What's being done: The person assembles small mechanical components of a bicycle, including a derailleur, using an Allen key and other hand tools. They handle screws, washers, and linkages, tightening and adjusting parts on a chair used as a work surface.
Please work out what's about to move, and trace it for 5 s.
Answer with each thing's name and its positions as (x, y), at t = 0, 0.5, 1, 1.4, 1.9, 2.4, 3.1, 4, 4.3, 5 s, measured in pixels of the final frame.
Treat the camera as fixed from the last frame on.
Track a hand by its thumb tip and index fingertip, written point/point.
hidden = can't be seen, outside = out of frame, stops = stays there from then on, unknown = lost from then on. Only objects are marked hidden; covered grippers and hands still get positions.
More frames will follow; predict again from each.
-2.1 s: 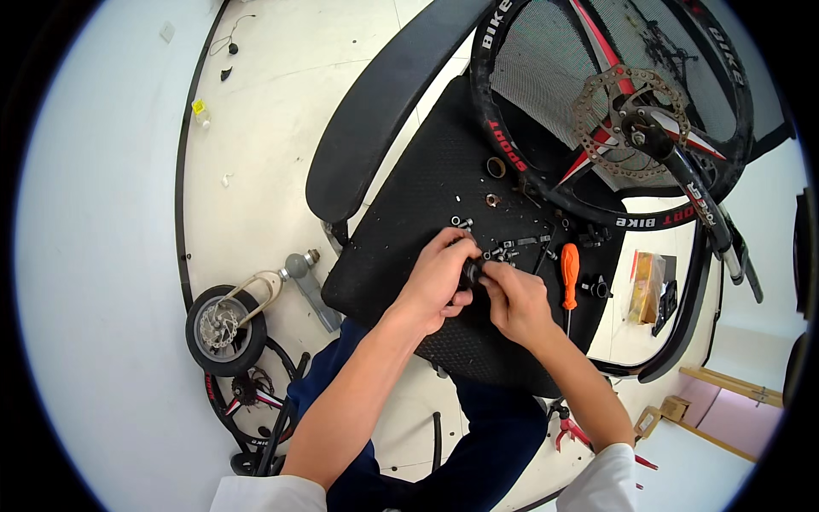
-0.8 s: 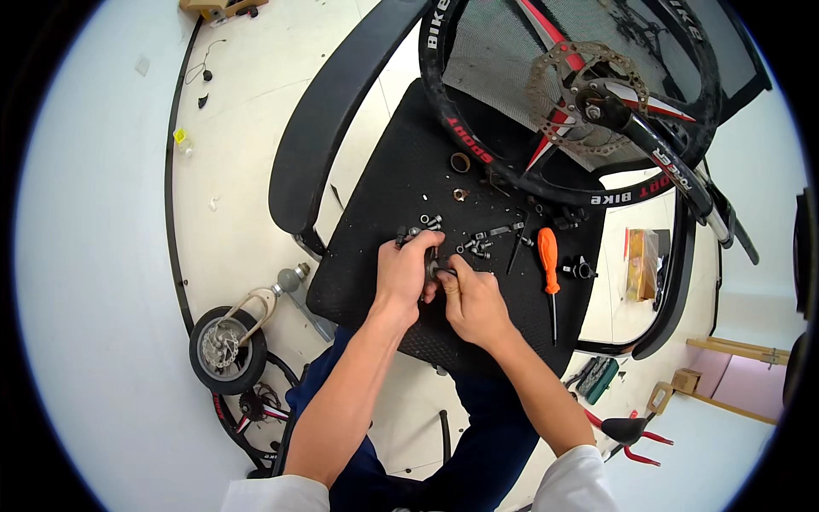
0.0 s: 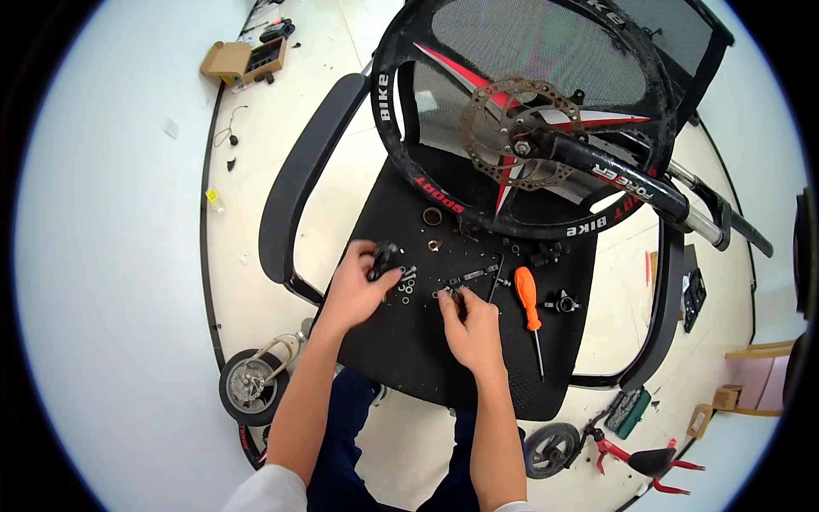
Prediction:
black brake caliper: (383, 260) (446, 178) (464, 188) stops
black mounting bracket: (473, 275) (473, 275) (473, 275) (473, 275) (473, 275) (475, 274) (448, 245) (466, 263) (472, 262) (477, 262)
silver bolt with washers: (504, 282) (504, 282) (504, 282) (504, 282) (504, 282) (504, 282) (505, 283) (469, 292) stops
left hand: (393, 272)/(377, 252) (438, 192)/(440, 170) (457, 193)/(462, 171) (404, 278)/(398, 256) (418, 300)/(422, 291) (453, 292)/(453, 274) (429, 265)/(430, 255) (455, 294)/(455, 276) stops
right hand: (445, 293)/(453, 311) (458, 290)/(466, 305) (451, 293)/(460, 310) (463, 303)/(472, 306) (463, 312)/(471, 295) (467, 328)/(469, 310) (507, 293)/(513, 282) (475, 296)/(471, 281) (480, 295)/(478, 282) (479, 298)/(478, 288)

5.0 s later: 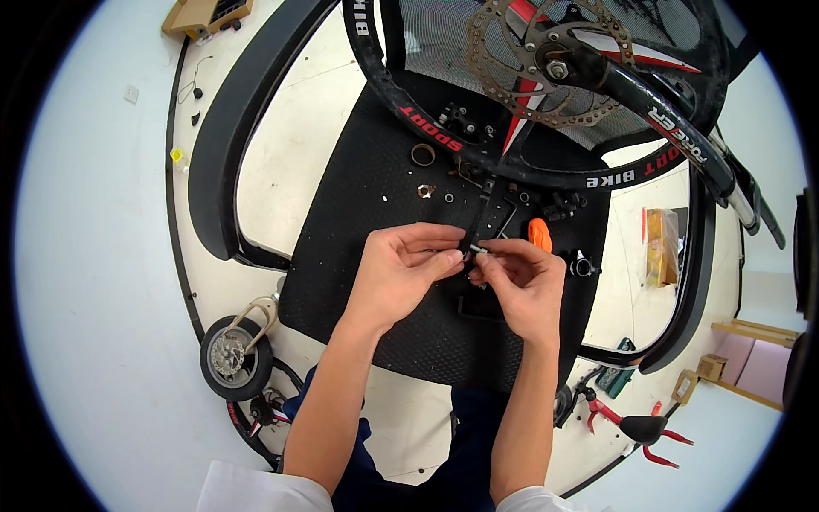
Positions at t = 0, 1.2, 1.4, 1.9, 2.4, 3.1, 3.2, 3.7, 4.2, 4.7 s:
black mounting bracket: (480, 214) (433, 221) (440, 218) (445, 225) (453, 226) (459, 234) (462, 238) (458, 227) (459, 231) (399, 213)
silver bolt with washers: (479, 250) (477, 247) (478, 250) (496, 245) (494, 251) (483, 250) (480, 251) (483, 248) (473, 259) (425, 235)
left hand: (459, 256)/(458, 232) (451, 239)/(451, 220) (460, 242)/(460, 218) (458, 239)/(465, 218) (468, 245)/(472, 219) (469, 261)/(474, 242) (470, 263)/(475, 244) (470, 257)/(473, 239) (464, 264)/(465, 246) (411, 239)/(416, 221)
right hand: (482, 258)/(480, 246) (481, 255)/(482, 239) (481, 257)/(483, 240) (499, 252)/(500, 238) (495, 259)/(496, 243) (488, 254)/(487, 251) (486, 251)/(486, 258) (502, 247)/(492, 238) (480, 252)/(480, 265) (487, 262)/(493, 255)

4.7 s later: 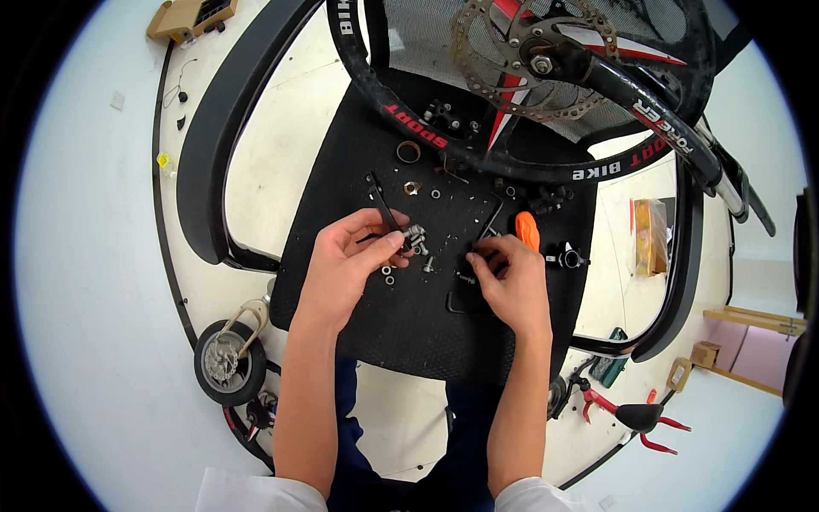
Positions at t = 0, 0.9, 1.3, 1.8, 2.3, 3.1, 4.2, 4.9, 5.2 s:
black mounting bracket: (386, 212) (392, 216) (391, 211) (414, 229) (424, 231) (447, 238) (444, 227) (444, 223) (447, 219)
silver bolt with washers: (413, 233) (413, 226) (408, 222) (419, 218) (431, 215) (456, 219) (463, 204) (466, 202) (471, 197)
silver bolt with washers: (467, 278) (451, 258) (453, 253) (434, 252) (439, 251) (442, 258) (447, 257) (443, 249) (448, 244)
left hand: (399, 237)/(403, 219) (385, 241)/(386, 234) (375, 216)/(373, 202) (410, 222)/(416, 218) (430, 240)/(436, 224) (427, 270)/(432, 248) (429, 251)/(446, 234) (435, 259)/(448, 238) (440, 254)/(454, 234)
right hand: (475, 258)/(481, 250) (461, 266)/(463, 259) (461, 263)/(464, 255) (441, 263)/(441, 246) (442, 260)/(446, 246) (446, 262)/(449, 250) (452, 263)/(455, 247) (455, 245)/(448, 246) (461, 247)/(453, 241)

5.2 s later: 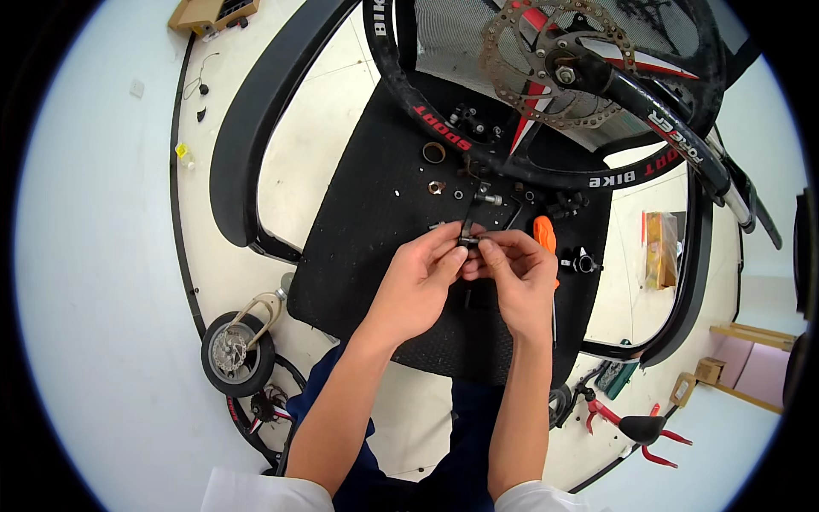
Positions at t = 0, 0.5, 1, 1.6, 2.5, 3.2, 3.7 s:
black mounting bracket: (468, 219) (464, 222) (461, 227) (457, 226) (455, 232) (438, 215) (448, 222)
silver bolt with washers: (493, 198) (482, 203) (478, 208) (471, 202) (467, 220) (440, 190) (452, 198)
silver bolt with washers: (471, 241) (476, 248) (469, 250) (467, 250) (469, 251) (453, 237) (462, 247)
large black Allen key: (484, 308) (484, 308) (484, 308) (484, 308) (484, 308) (481, 276) (533, 240)
left hand: (461, 252)/(475, 234) (460, 254)/(472, 239) (460, 261)/(466, 251) (457, 255)/(467, 245) (455, 258)/(455, 250) (444, 242)/(451, 240) (453, 253)/(459, 253)
right hand: (481, 246)/(474, 240) (480, 250)/(477, 237) (480, 236)/(475, 252) (475, 248)/(476, 244) (480, 243)/(478, 257) (482, 297)/(489, 294) (570, 234)/(563, 227)

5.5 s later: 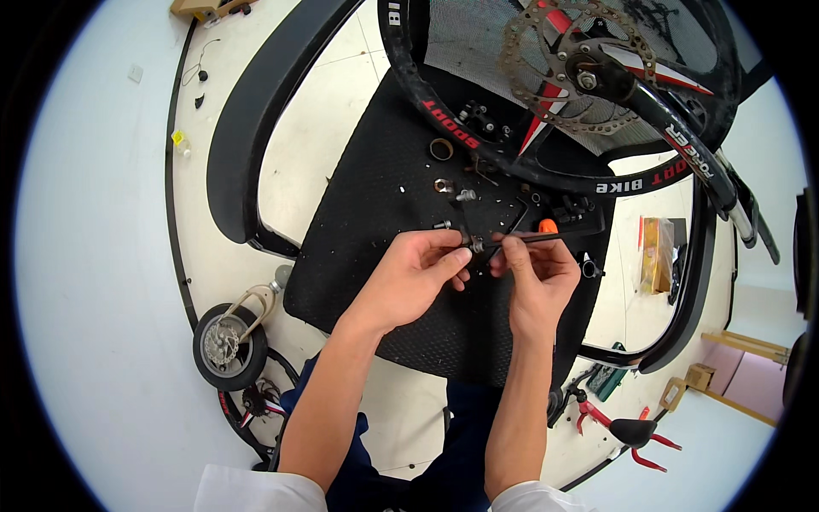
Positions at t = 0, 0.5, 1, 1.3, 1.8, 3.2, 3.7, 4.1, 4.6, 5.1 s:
black mounting bracket: (461, 220) (467, 221) (465, 220) (467, 222) (464, 221) (459, 246) (445, 257) (461, 269) (460, 266) (468, 269)
silver bolt with washers: (466, 196) (473, 197) (469, 196) (472, 197) (469, 198) (463, 212) (458, 226) (478, 239) (475, 236) (483, 237)
silver bolt with washers: (476, 244) (482, 249) (479, 246) (481, 249) (475, 247) (473, 264) (448, 282) (462, 292) (464, 289) (474, 290)
large black Allen key: (544, 237) (547, 243) (544, 241) (547, 244) (541, 244) (541, 251) (562, 243) (551, 240) (541, 243) (551, 252)
left hand: (469, 251)/(478, 255) (474, 257)/(480, 254) (474, 257)/(480, 257) (476, 257)/(482, 259) (472, 255)/(478, 256) (459, 226)/(472, 237) (445, 234)/(458, 251) (467, 250)/(478, 268) (467, 251)/(473, 266) (473, 255)/(481, 269)
right hand: (509, 244)/(508, 225) (513, 239)/(516, 220) (519, 239)/(523, 214) (519, 235)/(521, 219) (516, 239)/(514, 223) (522, 249)/(539, 235) (544, 245)/(563, 230) (535, 239)/(552, 228) (523, 236)/(532, 224) (530, 235)/(525, 222)

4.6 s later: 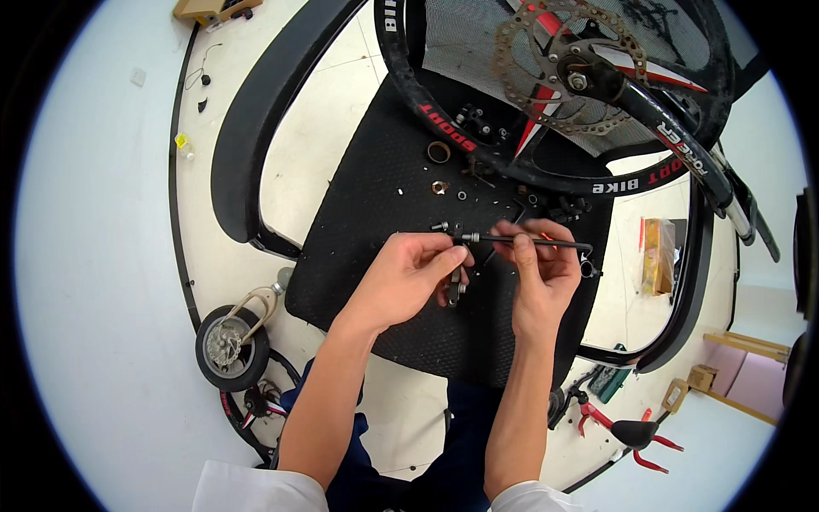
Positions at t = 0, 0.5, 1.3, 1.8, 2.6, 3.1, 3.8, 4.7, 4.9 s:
black mounting bracket: (457, 266) (464, 269) (461, 280) stops
silver bolt with washers: (461, 288) (471, 289) (466, 298) stops
large black Allen key: (535, 242) (544, 249) (538, 250) (541, 244) (545, 253) (541, 255) (541, 257) (542, 252) (542, 247)
left hand: (463, 251)/(469, 266) (469, 255)/(477, 268) (465, 260)/(476, 275) stops
right hand: (518, 235)/(527, 224) (525, 234)/(520, 222) (511, 244)/(506, 231) (502, 240)/(507, 236) (510, 245)/(507, 243) (499, 247)/(500, 241) (508, 248)/(513, 232) (522, 237)/(517, 218) (513, 241)/(510, 226)

